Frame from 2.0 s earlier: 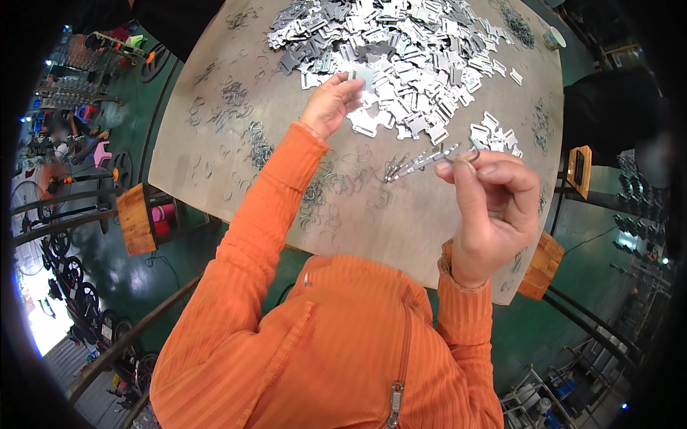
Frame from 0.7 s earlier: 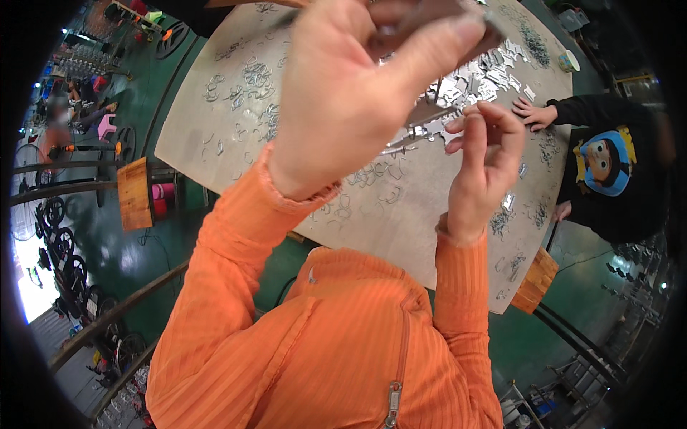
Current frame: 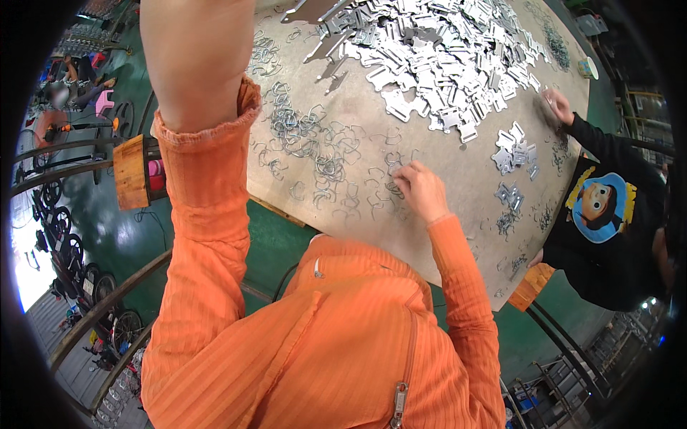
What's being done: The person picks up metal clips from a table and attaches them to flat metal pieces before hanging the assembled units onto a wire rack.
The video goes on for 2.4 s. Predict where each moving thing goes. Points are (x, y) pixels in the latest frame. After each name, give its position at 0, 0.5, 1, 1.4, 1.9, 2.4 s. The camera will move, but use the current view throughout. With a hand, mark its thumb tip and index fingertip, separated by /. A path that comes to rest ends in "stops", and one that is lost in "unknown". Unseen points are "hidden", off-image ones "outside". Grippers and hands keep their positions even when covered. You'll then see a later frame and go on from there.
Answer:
chain of linked metal plates: (328, 45) (374, 63) (498, 112) (565, 138) (569, 146) (566, 168)
small wire hook: hidden hidden (569, 50) (653, 129) hidden hidden
right hand: (395, 184)/(396, 180) (378, 172)/(381, 167) (614, 60)/(620, 57) unknown

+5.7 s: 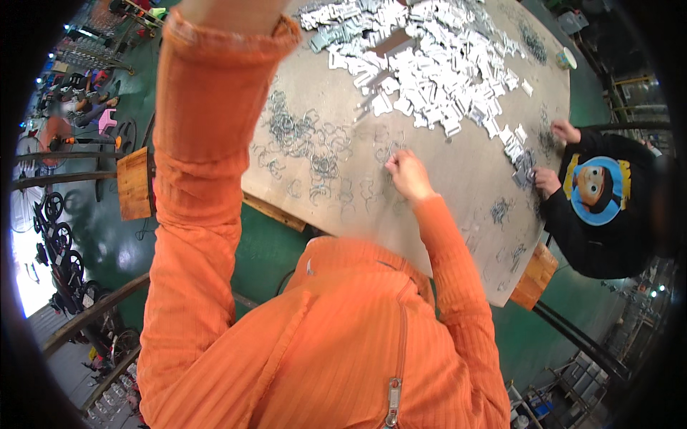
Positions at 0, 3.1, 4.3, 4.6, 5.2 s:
chain of linked metal plates: (382, 66) hidden (166, 375) (240, 333) (268, 343)
flat metal plate: hidden (203, 229) (153, 386) (175, 371) (219, 388)

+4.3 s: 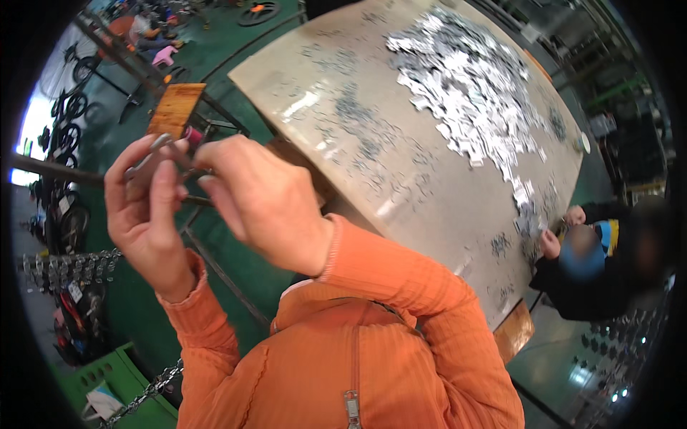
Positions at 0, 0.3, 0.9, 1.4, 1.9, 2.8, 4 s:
chain of linked metal plates: (180, 161) (268, 199) (279, 238) (283, 294) (295, 383) hidden outside
flat metal plate: (148, 166) (176, 187) (200, 251) (228, 319) (274, 383) hidden hidden
large wire hook: hidden hidden hidden (419, 174) (304, 341) outside hidden
left hand: (164, 156)/(147, 128) (170, 184)/(157, 157) (189, 260)/(182, 237) (222, 327)/(215, 312) (275, 388)/(265, 381) outside outside
right hand: (219, 180)/(213, 163) (396, 199)/(396, 193) (421, 173)/(422, 169) (419, 178)/(414, 175) (317, 347)/(312, 341) outside unknown

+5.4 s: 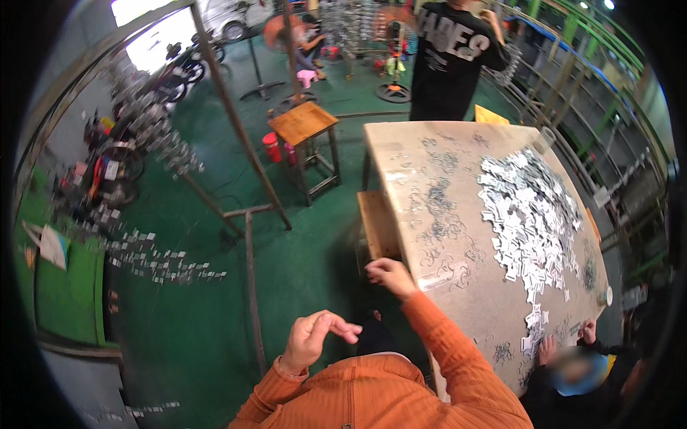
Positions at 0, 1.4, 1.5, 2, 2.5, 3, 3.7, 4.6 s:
left hand: (327, 315)/(347, 328) (396, 162)/(403, 168) (393, 163)/(400, 168) (384, 184)/(386, 190) (403, 211)/(405, 216) (428, 170)/(433, 168) (445, 155)/(449, 154) (460, 156)/(460, 154)
right hand: (370, 272)/(367, 272) (404, 224)/(407, 219) (412, 225)/(412, 223) (439, 214)/(446, 212) (443, 200)/(446, 199) (454, 182)/(454, 179) (464, 168)/(467, 163) (473, 164)/(473, 164)

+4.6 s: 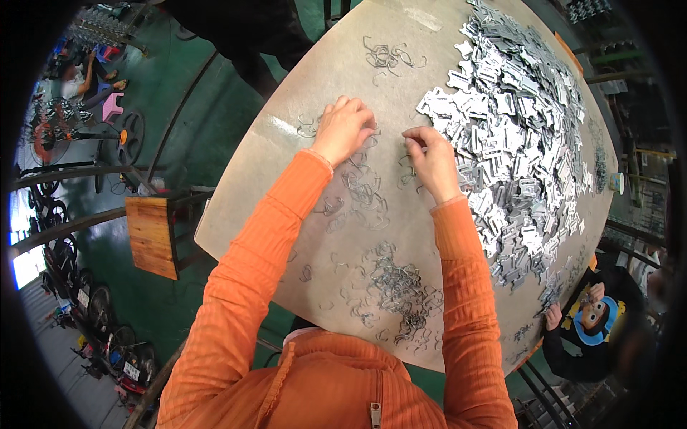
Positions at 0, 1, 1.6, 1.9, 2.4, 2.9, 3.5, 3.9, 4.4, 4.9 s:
left hand: (370, 129)/(367, 124) (342, 85)/(346, 83) (282, 142)/(293, 138) (246, 188)/(254, 183) (252, 202)/(259, 199) stops
right hand: (410, 139)/(408, 135) (383, 90)/(385, 88) (346, 120)/(346, 115) (346, 144)/(346, 137) (323, 143)/(323, 139) (325, 183)/(320, 171) (351, 123)/(352, 122) (388, 104)/(392, 104) (331, 204)/(337, 197) (333, 186)/(334, 178)

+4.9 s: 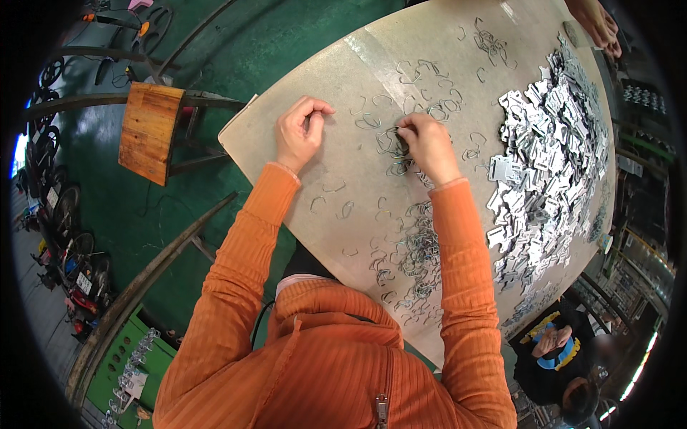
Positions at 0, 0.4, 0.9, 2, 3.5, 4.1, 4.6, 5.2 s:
left hand: (316, 113)/(326, 114) (314, 115)/(325, 115) (315, 114)/(325, 115) (317, 111)/(327, 112) (326, 150)/(340, 141) (411, 55)/(428, 53) (410, 52)/(428, 59) (356, 58)/(371, 51)
right hand: (401, 131)/(404, 124) (447, 90)/(449, 92) (403, 147)/(407, 139) (435, 144)/(436, 145) (476, 70)/(479, 74) (460, 101)/(457, 90) (446, 88)/(444, 77) (427, 72)/(430, 72)

